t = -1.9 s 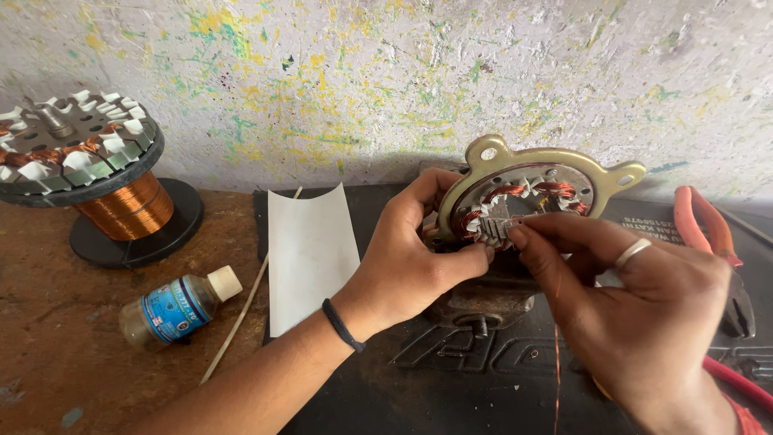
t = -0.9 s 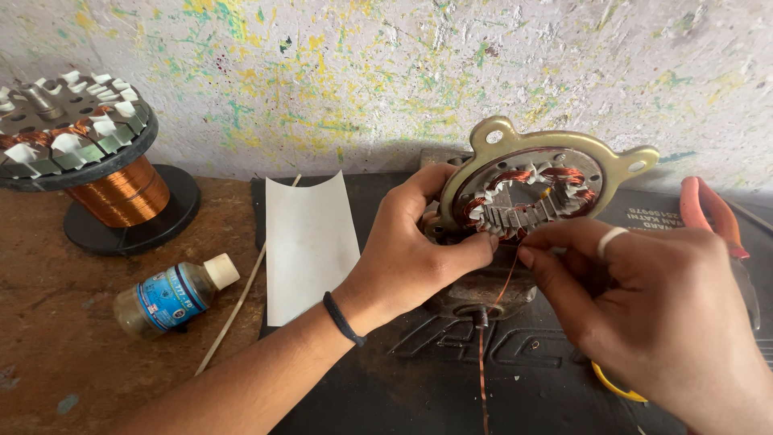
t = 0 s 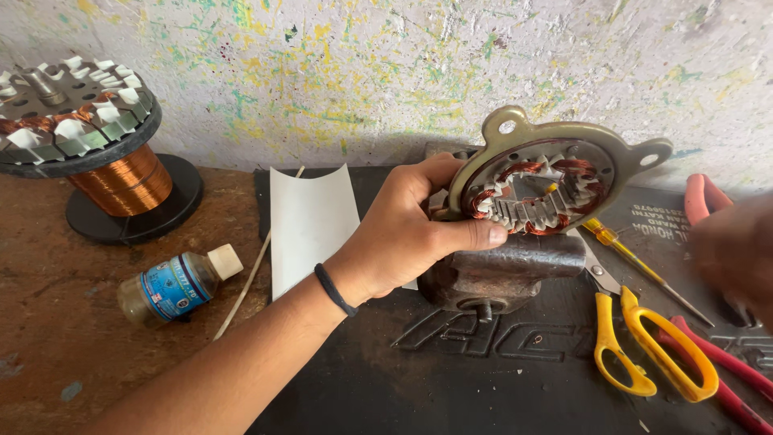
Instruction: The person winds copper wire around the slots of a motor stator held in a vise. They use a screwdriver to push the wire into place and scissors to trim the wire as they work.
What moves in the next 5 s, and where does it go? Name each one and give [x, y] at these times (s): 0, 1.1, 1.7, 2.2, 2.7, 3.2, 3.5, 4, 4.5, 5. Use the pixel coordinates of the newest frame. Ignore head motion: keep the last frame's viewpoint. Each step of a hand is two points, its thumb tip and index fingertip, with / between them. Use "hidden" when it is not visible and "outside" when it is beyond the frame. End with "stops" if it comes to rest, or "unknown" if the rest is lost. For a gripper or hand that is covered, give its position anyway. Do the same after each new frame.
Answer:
loose strand of copper wire: hidden hidden [461, 319] [483, 381] [529, 360] [544, 346] [606, 362] [576, 316] [552, 296] [544, 254]
left hand: [499, 241]/[494, 208] [504, 236]/[495, 204] [504, 228]/[496, 196] [504, 230]/[495, 198] [503, 230]/[496, 199] [500, 229]/[493, 196] [501, 238]/[495, 199] [504, 236]/[495, 192] [506, 239]/[498, 190] [502, 235]/[499, 185]

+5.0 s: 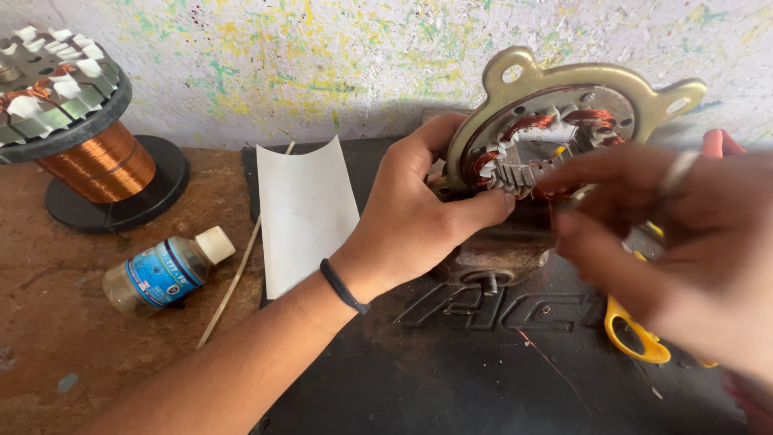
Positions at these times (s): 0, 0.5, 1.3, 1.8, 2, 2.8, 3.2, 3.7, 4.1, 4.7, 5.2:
loose strand of copper wire: [551, 220] [513, 291] [571, 377] [576, 400] [579, 405] [499, 219] [499, 217] [490, 228] [500, 257] [517, 304] [515, 308]
left hand: [505, 203]/[501, 149] [505, 201]/[504, 145] [503, 203]/[502, 146] [502, 206]/[502, 155] [507, 207]/[504, 157] [502, 208]/[501, 161] [503, 208]/[499, 160] [484, 198]/[492, 166] [506, 200]/[495, 171] [512, 204]/[501, 168] [507, 206]/[502, 166]
right hand: [573, 217]/[561, 184] [540, 215]/[547, 197] [518, 206]/[519, 160] [511, 245]/[516, 169] [503, 260]/[513, 169] [514, 231]/[515, 207] [512, 231]/[514, 213] [503, 247]/[504, 223] [560, 248]/[562, 226] [540, 198]/[535, 133] [530, 199]/[526, 153]

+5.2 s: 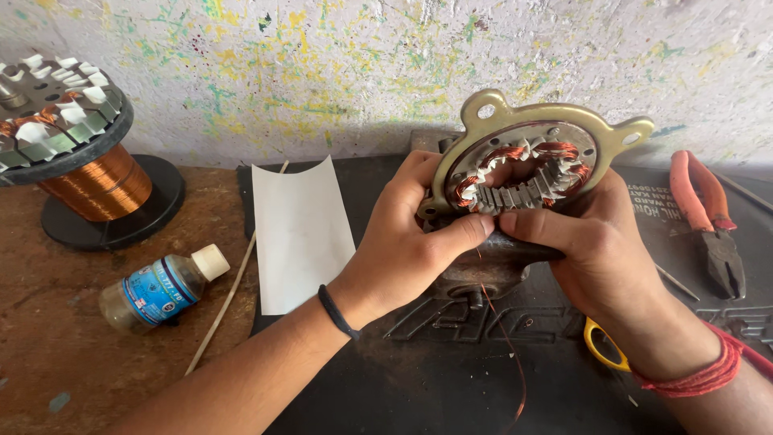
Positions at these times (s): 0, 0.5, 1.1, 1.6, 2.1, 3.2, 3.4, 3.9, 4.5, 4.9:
motor stator with brass-colored flange: [522, 166] [522, 165] [515, 168] [510, 171] [509, 172] [511, 172] [511, 173] [509, 173] [506, 174] [503, 173]
loose strand of copper wire: [498, 320] [497, 324] [483, 327] [486, 322] [485, 324] [487, 319] [487, 318] [485, 321] [479, 319] [487, 322]
left hand: [488, 223]/[483, 186] [482, 223]/[470, 188] [474, 220]/[460, 189] [470, 222]/[458, 193] [470, 224]/[459, 152] [474, 223]/[453, 188] [468, 220]/[454, 189] [471, 219]/[459, 187] [467, 226]/[464, 180] [466, 223]/[466, 171]
right hand: [509, 217]/[505, 174] [505, 222]/[505, 176] [496, 225]/[501, 172] [495, 224]/[489, 173] [500, 220]/[496, 183] [501, 224]/[502, 178] [501, 226]/[501, 183] [497, 223]/[494, 182] [496, 225]/[486, 178] [559, 200]/[571, 132]

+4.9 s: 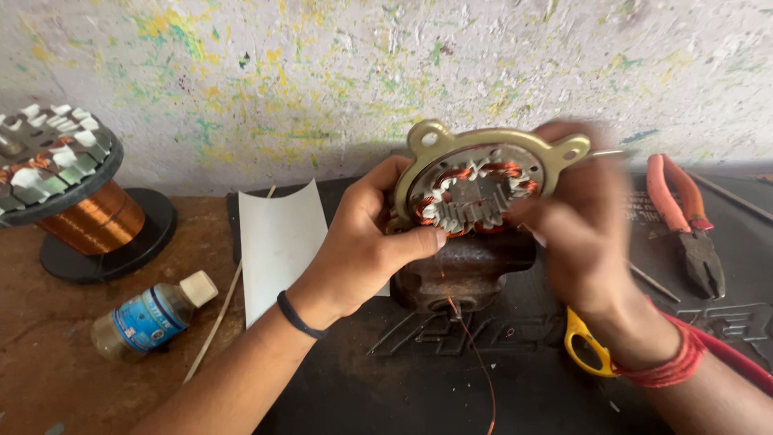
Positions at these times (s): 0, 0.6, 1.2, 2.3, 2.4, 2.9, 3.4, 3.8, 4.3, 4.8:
loose strand of copper wire: [469, 334] [473, 354] [489, 365] [450, 348] [452, 340] [506, 324] [530, 309] [514, 337] [478, 338] [487, 345]
left hand: [443, 237]/[441, 188] [443, 236]/[440, 186] [442, 226]/[442, 179] [444, 226]/[442, 180] [447, 226]/[443, 180] [453, 232]/[444, 181] [455, 237]/[446, 186] [457, 234]/[446, 189] [464, 234]/[445, 190] [470, 231]/[448, 190]
right hand: [532, 210]/[537, 146] [468, 299]/[453, 276] [475, 285]/[450, 270] [468, 286]/[445, 270] [461, 282]/[446, 267] [515, 309]/[507, 300] [524, 226]/[522, 211] [481, 230]/[486, 198] [476, 262]/[472, 185] [478, 280]/[485, 254]

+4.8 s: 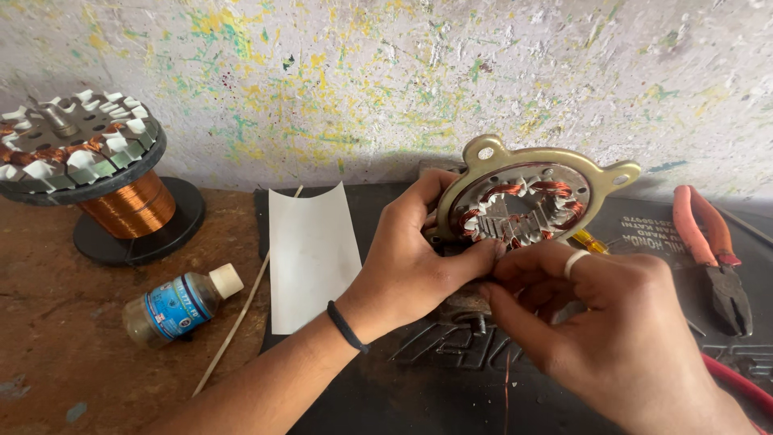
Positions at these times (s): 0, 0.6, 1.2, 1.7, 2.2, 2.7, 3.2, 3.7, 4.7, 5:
loose strand of copper wire: [507, 362] [515, 368] [507, 359] [501, 360] [495, 367] [486, 274] [502, 339] [500, 335] [516, 334] [503, 334]
left hand: [497, 247]/[477, 204] [492, 253]/[490, 198] [468, 252]/[484, 196] [456, 247]/[478, 196] [425, 233]/[474, 206] [434, 239]/[475, 213] [494, 255]/[481, 219] [495, 256]/[483, 200] [493, 248]/[482, 216] [489, 245]/[478, 210]
right hand: [502, 296]/[510, 271] [501, 253]/[503, 232] [488, 256]/[495, 208] [482, 255]/[492, 209] [472, 259]/[495, 215] [492, 306]/[497, 285] [605, 242]/[606, 237] [527, 267]/[521, 184] [499, 262]/[500, 217] [504, 256]/[503, 216]

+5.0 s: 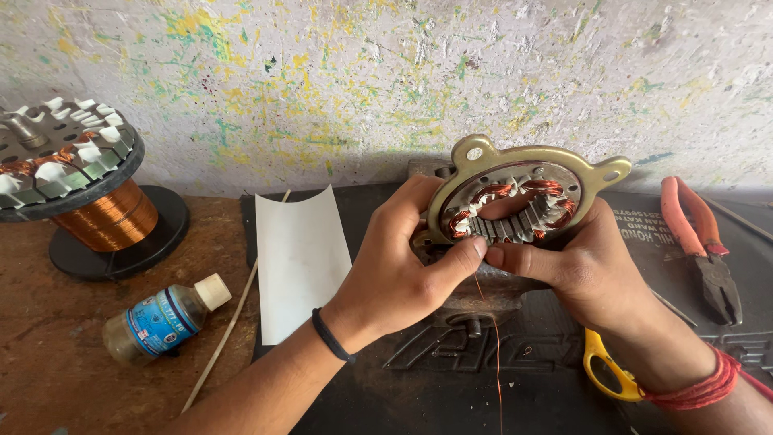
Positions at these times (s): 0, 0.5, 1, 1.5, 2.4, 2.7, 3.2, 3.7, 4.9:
loose strand of copper wire: [496, 332] [499, 340] [503, 332] [504, 330] [481, 334] [468, 337] [477, 351] [470, 351] [467, 347]
left hand: [479, 244]/[467, 209] [479, 254]/[432, 221] [477, 290]/[485, 283] [494, 292]/[491, 282] [478, 278]/[462, 287] [456, 288]/[438, 298] [420, 228]/[416, 218] [465, 252]/[459, 200] [463, 250]/[459, 204]
right hand: [495, 254]/[492, 214] [491, 253]/[479, 211] [488, 253]/[478, 208] [495, 252]/[485, 207] [490, 253]/[486, 216] [486, 255]/[480, 219] [486, 254]/[479, 211] [492, 252]/[483, 212] [485, 255]/[480, 218]

